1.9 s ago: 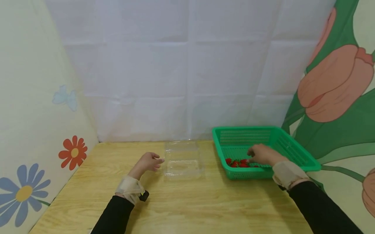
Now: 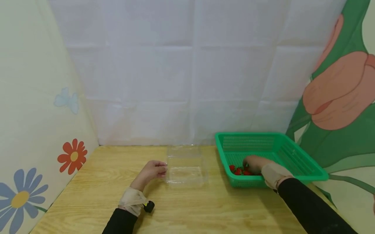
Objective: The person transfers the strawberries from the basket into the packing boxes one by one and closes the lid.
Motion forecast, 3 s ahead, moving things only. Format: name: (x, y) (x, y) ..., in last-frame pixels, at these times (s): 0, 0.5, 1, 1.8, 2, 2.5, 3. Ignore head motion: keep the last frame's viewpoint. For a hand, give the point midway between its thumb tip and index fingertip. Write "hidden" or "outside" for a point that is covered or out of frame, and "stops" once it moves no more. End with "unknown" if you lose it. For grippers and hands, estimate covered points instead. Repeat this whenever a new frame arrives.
red strawberry: hidden hidden (248, 157) (209, 155) (199, 161) (194, 170) (192, 174)

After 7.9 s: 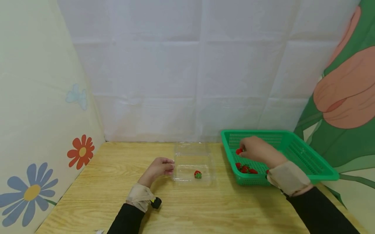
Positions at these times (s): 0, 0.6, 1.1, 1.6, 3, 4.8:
red strawberry: (240, 151) (204, 160) (192, 168) (192, 172) stops
right hand: (248, 156) (214, 164) (201, 171) (201, 174) (222, 151) unknown

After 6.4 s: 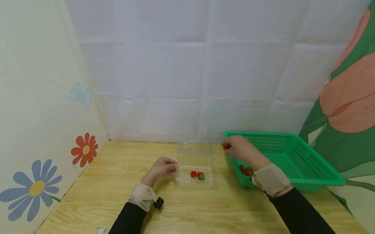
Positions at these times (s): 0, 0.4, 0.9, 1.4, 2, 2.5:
red strawberry: (226, 147) (205, 156) (198, 164) (198, 167) (199, 169) (199, 171)
right hand: (230, 151) (210, 159) (205, 167) (208, 171) (208, 170) (205, 166)

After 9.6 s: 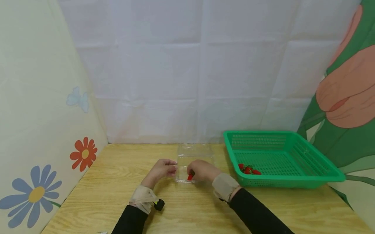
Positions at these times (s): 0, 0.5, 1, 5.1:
right hand: (199, 179) (198, 178) (209, 167) (273, 152)

